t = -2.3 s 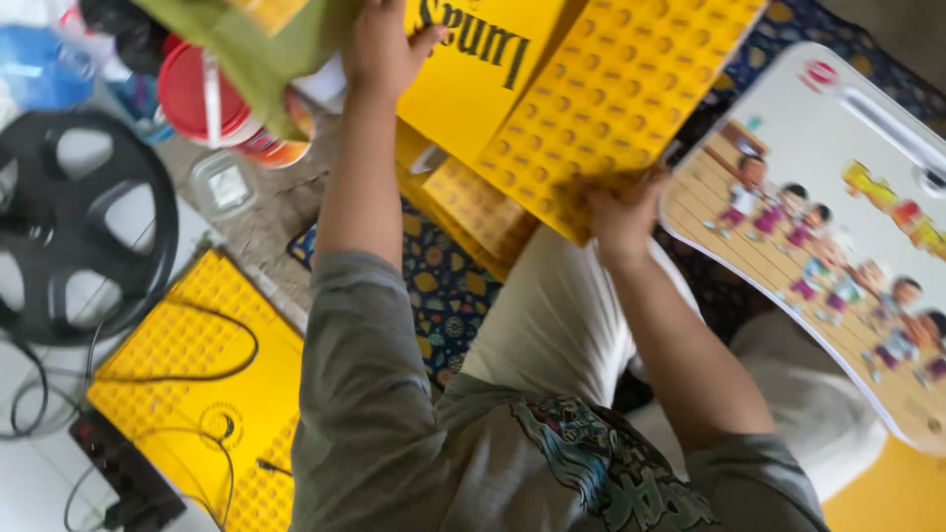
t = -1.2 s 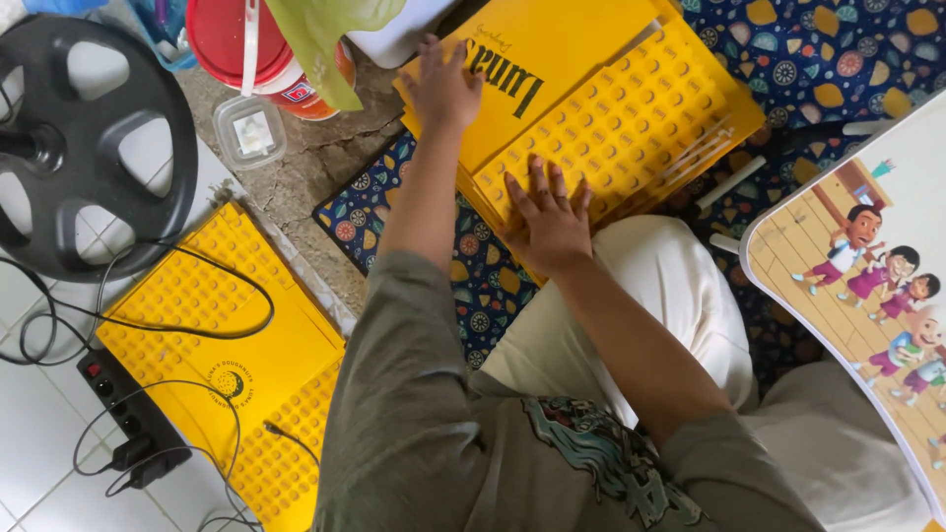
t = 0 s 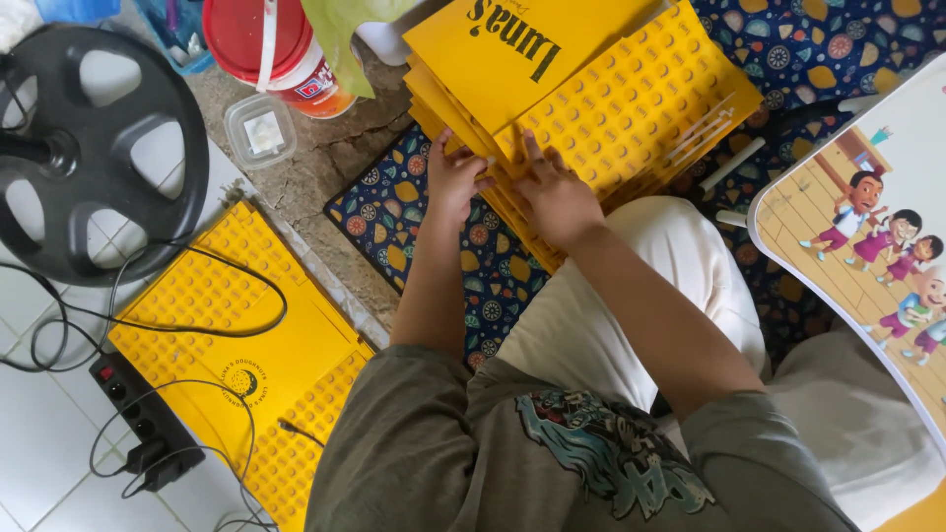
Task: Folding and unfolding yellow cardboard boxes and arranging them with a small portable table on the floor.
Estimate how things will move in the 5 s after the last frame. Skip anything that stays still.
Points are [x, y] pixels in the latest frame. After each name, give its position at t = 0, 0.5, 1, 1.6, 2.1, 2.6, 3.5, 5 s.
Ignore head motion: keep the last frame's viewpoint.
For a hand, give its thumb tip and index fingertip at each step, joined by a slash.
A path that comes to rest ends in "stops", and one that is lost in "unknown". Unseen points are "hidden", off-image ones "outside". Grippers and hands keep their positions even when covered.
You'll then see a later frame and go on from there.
left hand: [490, 158]/[450, 126] [500, 158]/[462, 131] [502, 152]/[476, 141] [495, 153]/[475, 135] [488, 148]/[474, 136] [502, 161]/[491, 148] [493, 153]/[477, 122] [535, 96]/[493, 62]
right hand: [518, 201]/[520, 192] [516, 205]/[525, 185] [514, 208]/[520, 185] [520, 204]/[520, 183] [519, 206]/[519, 179] [521, 208]/[516, 175] [527, 203]/[518, 187] [520, 227]/[527, 184]

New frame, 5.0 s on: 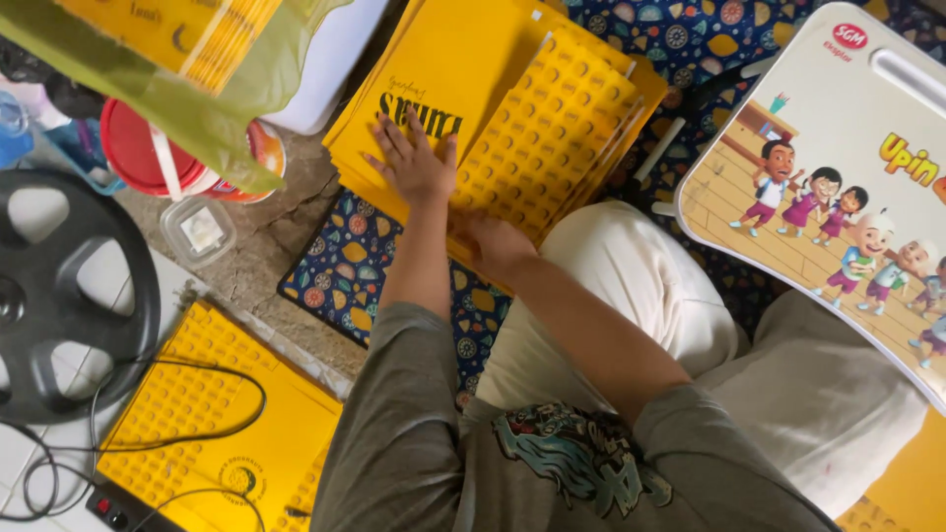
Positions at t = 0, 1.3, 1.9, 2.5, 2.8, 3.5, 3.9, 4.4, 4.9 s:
folded yellow Luna's cardboard box: [488, 118] [501, 115] [493, 118] [501, 119] [542, 146] stops
left hand: [453, 133]/[405, 110] [472, 178]/[427, 149] [417, 137]/[357, 125] [407, 123]/[340, 101] [588, 103]/[563, 43] outside outside outside outside
right hand: [471, 264]/[467, 220] [504, 234]/[500, 216] [504, 249]/[494, 204] [486, 265]/[487, 177] [666, 230]/[720, 165] outside outside outside outside

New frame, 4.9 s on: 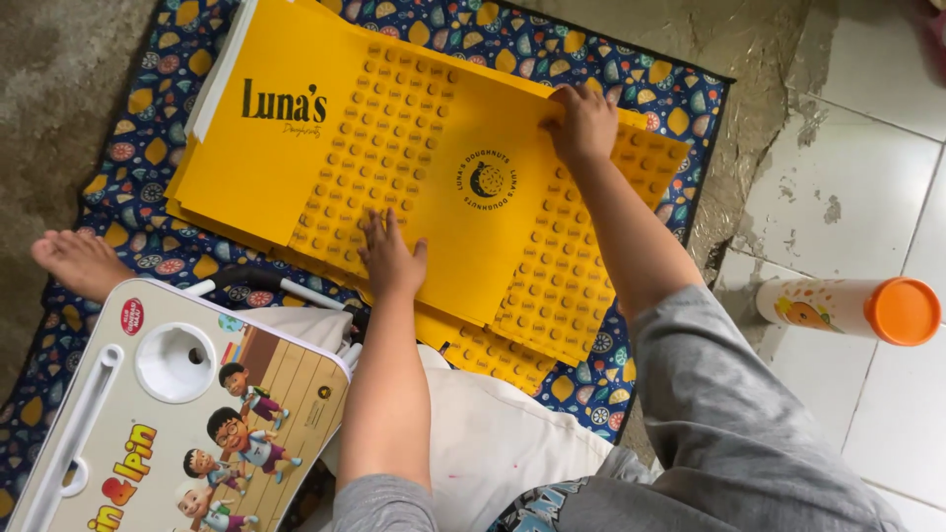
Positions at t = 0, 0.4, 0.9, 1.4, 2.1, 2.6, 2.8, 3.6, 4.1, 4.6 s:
yellow Luna's box sheet with white inside: [421, 170] [423, 199] outside [155, 493] [156, 499] outside outside outside outside outside
left hand: [422, 236]/[390, 207] [238, 140]/[222, 124] outside outside outside outside outside outside outside outside
right hand: [540, 119]/[550, 97] [580, 251]/[574, 256] [360, 481]/[376, 486] [318, 438]/[301, 448] [281, 494]/[266, 491] [249, 531]/[172, 514] outside/[160, 509] [188, 487]/[165, 416] [195, 418]/[217, 295] [207, 381]/[223, 310]

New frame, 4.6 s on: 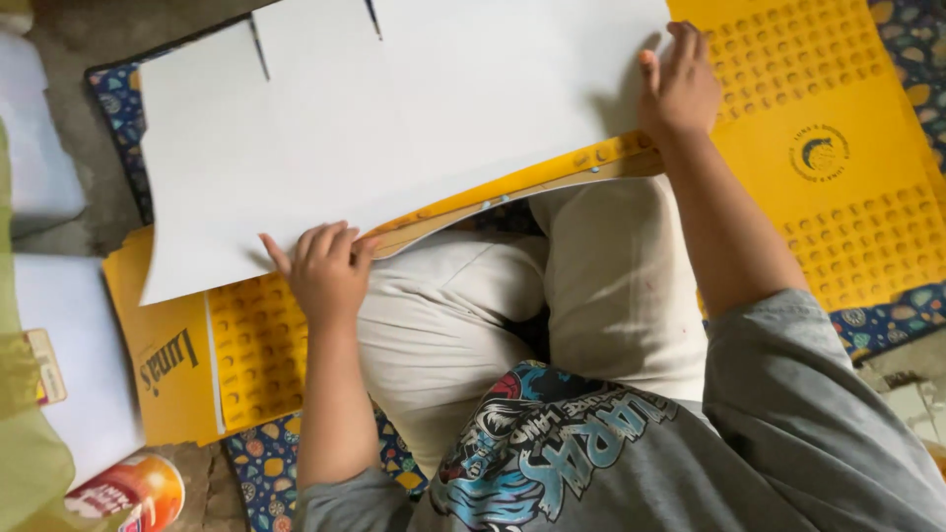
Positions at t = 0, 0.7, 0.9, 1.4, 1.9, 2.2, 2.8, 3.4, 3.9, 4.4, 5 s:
yellow Luna's box sheet with white inside: [406, 118] [425, 111] [515, 86] [573, 53] [559, 56] [562, 62] [561, 71] [554, 65] [562, 71] [563, 66] [573, 57]
left hand: [379, 235]/[360, 233] [352, 233]/[362, 237] [436, 200]/[439, 207] [462, 203]/[445, 202] [441, 194]/[428, 158] [592, 166]/[554, 98] [379, 178]/[328, 151] [368, 177]/[324, 144] [359, 176]/[308, 152] [433, 198]/[389, 150] [436, 165]/[411, 122]
right hand: [644, 51]/[670, 26] [675, 48]/[679, 29] [580, 147]/[588, 111] [533, 168]/[545, 158] [527, 175]/[526, 123] [531, 144]/[536, 90] [517, 184]/[533, 94] [445, 206]/[453, 119] [610, 141]/[680, 73] [638, 124]/[702, 52] [488, 177]/[496, 122]

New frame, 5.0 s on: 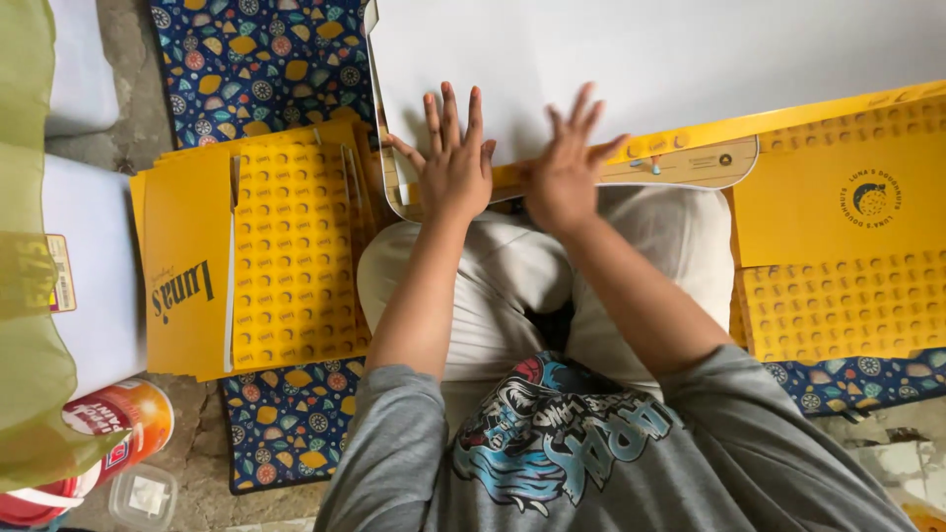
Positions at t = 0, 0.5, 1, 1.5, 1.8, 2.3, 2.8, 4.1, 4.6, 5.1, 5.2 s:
yellow Luna's box sheet with white inside: [658, 52] [652, 46] [646, 56] [635, 65] [575, 67] [513, 73] [475, 95] [447, 84] [467, 55] [568, 104] [570, 99]
left hand: [492, 139]/[477, 91] [483, 215]/[420, 172] [458, 224]/[437, 176] [534, 225]/[486, 164] [514, 210]/[507, 166] [494, 205]/[457, 156] [517, 217]/[493, 159] [573, 189]/[596, 157] [584, 182]/[581, 181] [472, 201]/[481, 198] [467, 198]/[479, 188]
right hand: [540, 161]/[561, 106] [499, 171]/[539, 106] [464, 181]/[532, 105] [559, 156]/[649, 92] [541, 149]/[614, 94] [529, 163]/[600, 102] [648, 125]/[757, 85] [740, 142]/[756, 135] [784, 179]/[803, 162] [735, 178]/[783, 140] [727, 175]/[713, 161]

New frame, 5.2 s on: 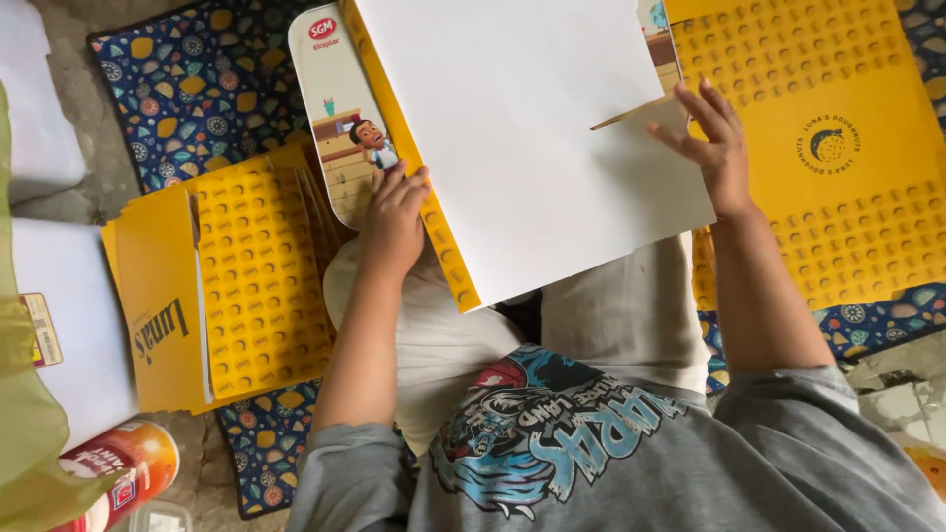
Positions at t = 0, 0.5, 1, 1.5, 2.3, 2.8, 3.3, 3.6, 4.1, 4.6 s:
yellow Luna's box sheet with white inside: [503, 89] [511, 61] [514, 65] [503, 24] [493, 26] [498, 32] [497, 30] [499, 29] [501, 18] [510, 53]
left hand: [418, 201]/[429, 189] [420, 200]/[430, 188] [412, 199]/[431, 183] [424, 167]/[393, 141] [420, 170]/[389, 122] [423, 182]/[409, 137] [422, 157]/[401, 115] [417, 148]/[400, 107] [431, 170]/[395, 137] [435, 193]/[430, 200]
right hand: [669, 142]/[654, 130] [651, 139]/[650, 134] [649, 123]/[656, 113] [598, 91]/[624, 33] [476, 171]/[470, 110] [479, 176]/[470, 116] [477, 172]/[466, 119] [478, 173]/[467, 121] [477, 180]/[471, 119] [522, 218]/[591, 180]

